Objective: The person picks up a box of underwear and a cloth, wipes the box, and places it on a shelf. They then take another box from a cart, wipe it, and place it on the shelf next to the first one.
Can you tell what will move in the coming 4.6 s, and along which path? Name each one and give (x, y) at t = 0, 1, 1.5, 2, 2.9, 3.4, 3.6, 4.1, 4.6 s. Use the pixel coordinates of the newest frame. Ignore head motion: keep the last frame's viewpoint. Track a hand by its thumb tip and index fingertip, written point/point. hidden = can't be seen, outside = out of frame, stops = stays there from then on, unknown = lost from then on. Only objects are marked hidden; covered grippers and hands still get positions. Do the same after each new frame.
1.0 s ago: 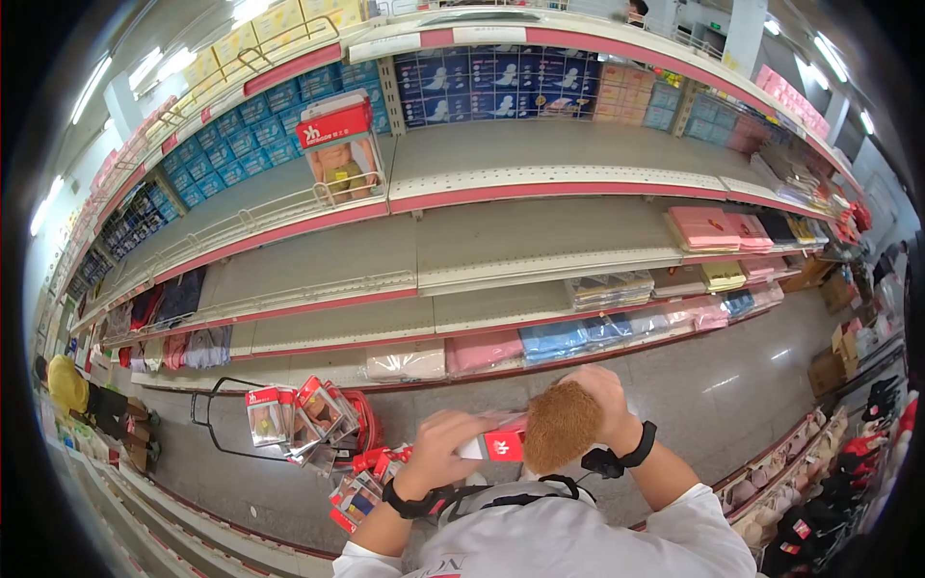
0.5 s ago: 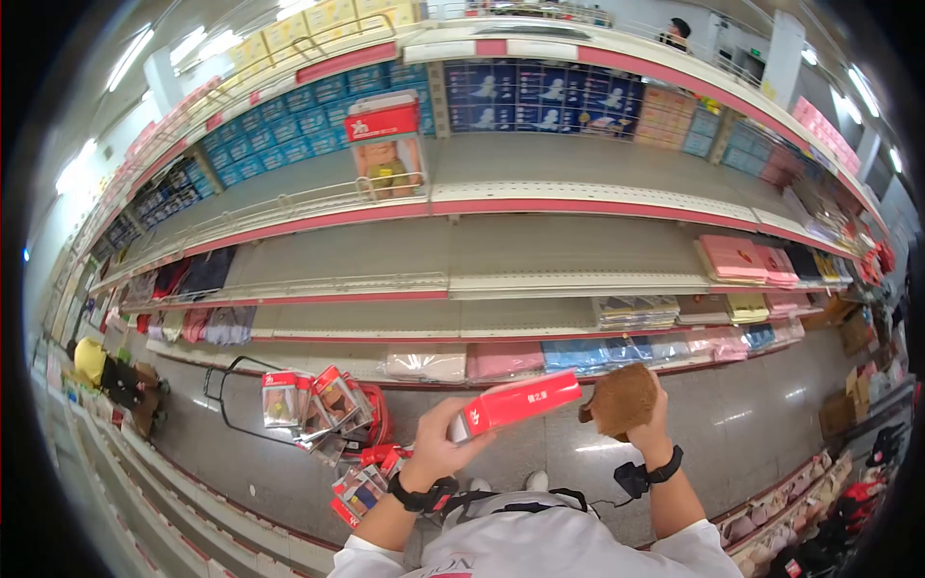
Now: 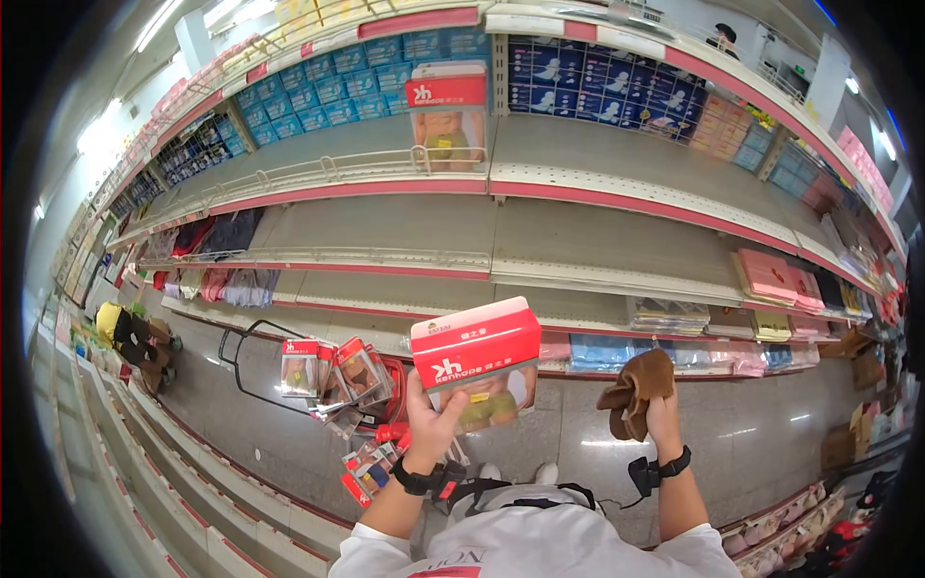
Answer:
red and white underwear box: (478, 367) (488, 243) (499, 200) (515, 175) (564, 131) (548, 135) (542, 123) (551, 106) (531, 94)
brown cloth: (637, 392) (584, 258) (571, 253) (567, 241) (557, 211) stops
left hand: (464, 391)/(435, 362) (480, 268)/(449, 252) (484, 220)/(457, 201) (477, 183)/(466, 161) (429, 114)/(410, 98) (427, 112)/(413, 105) (425, 112)/(409, 103) (419, 109)/(415, 108) (409, 103)/(413, 101)
right hand: (650, 378)/(649, 361) (610, 229)/(605, 227) (585, 249)/(580, 246) (540, 191)/(549, 177) (571, 126)/(532, 119) (573, 130)/(541, 130) (577, 115)/(550, 116) (592, 89)/(571, 96) (573, 72)/(563, 75)

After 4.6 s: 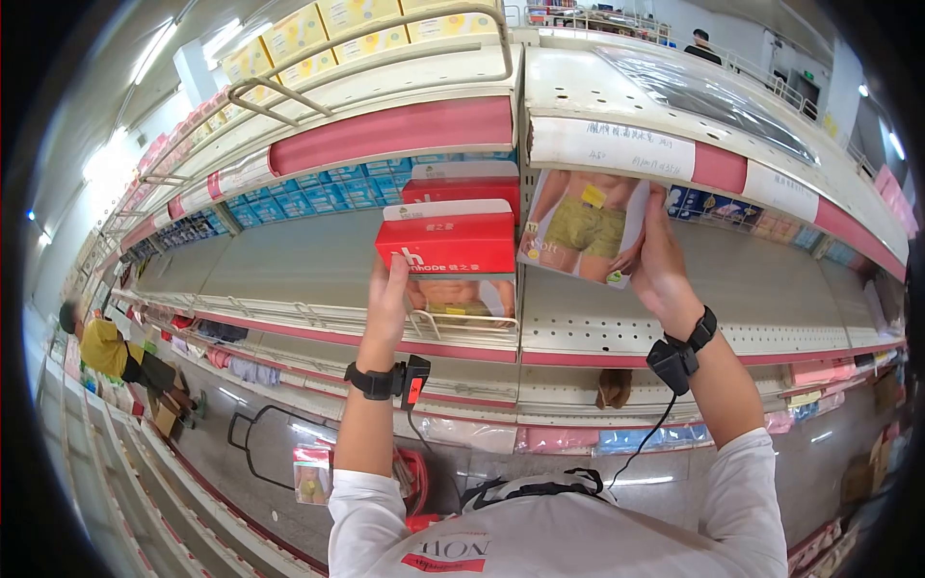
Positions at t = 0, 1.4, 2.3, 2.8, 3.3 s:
red and white underwear box: (585, 220) (544, 208) (463, 198) stops
left hand: (397, 254)/(405, 232) (413, 250)/(432, 231) (408, 253)/(421, 230) (401, 251)/(422, 234) (374, 236)/(417, 221)
right hand: (656, 191)/(632, 184) (571, 231)/(552, 232) (531, 225)/(518, 210) (531, 232)/(528, 215) (535, 211)/(528, 200)

